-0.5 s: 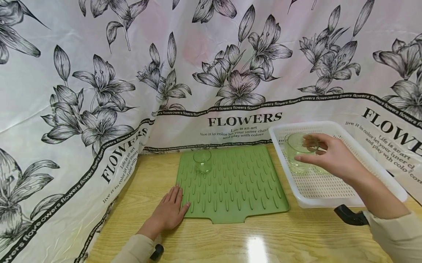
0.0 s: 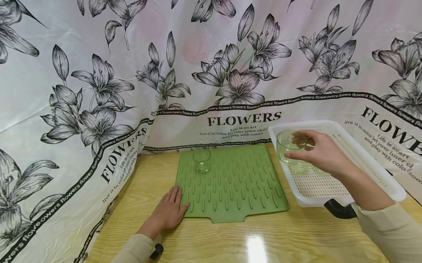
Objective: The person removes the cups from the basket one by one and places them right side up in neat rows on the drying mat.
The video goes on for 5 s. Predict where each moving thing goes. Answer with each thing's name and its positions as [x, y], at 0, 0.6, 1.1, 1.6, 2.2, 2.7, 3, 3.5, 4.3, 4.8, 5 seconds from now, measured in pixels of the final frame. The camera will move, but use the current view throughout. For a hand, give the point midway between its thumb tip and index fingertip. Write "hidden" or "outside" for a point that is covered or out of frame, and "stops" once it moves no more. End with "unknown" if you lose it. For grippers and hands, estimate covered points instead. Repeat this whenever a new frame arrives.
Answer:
clear green glass cup: [288, 147] [278, 146] [272, 145] [266, 145] [259, 144] [251, 144] [247, 144] [240, 144] [233, 147] [230, 150] [227, 152]
right hand: [291, 144] [279, 142] [273, 141] [268, 141] [262, 141] [254, 141] [249, 141] [243, 142] [234, 146] [231, 147] [230, 147]

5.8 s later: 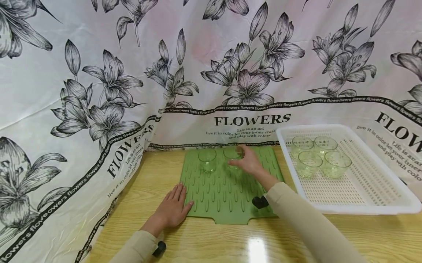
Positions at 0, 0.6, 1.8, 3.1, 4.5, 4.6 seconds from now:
right hand: [235, 154] [234, 155] [235, 155] [242, 154] [262, 155] [265, 155]

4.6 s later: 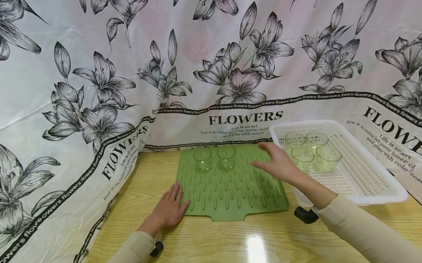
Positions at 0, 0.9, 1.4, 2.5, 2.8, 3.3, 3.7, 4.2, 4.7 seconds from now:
right hand: [258, 152] [291, 151] [302, 152] [305, 149] [305, 148] [301, 151] [300, 153] [299, 160] [297, 160]

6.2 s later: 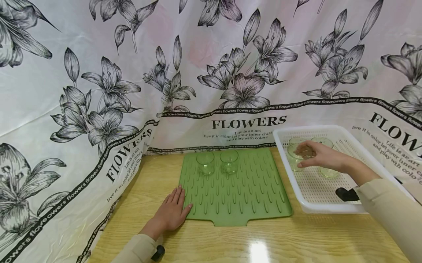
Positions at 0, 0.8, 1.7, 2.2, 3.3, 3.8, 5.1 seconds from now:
clear green glass cup: [298, 157] [297, 151] [291, 148] [282, 148] [264, 152] [256, 154] [252, 160]
right hand: [298, 157] [298, 150] [292, 146] [283, 146] [265, 151] [256, 152] [253, 155]

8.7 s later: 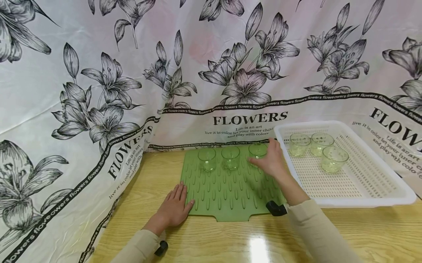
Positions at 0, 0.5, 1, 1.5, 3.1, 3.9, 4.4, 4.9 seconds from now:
right hand: [263, 148] [275, 146] [289, 150] [306, 149] unknown

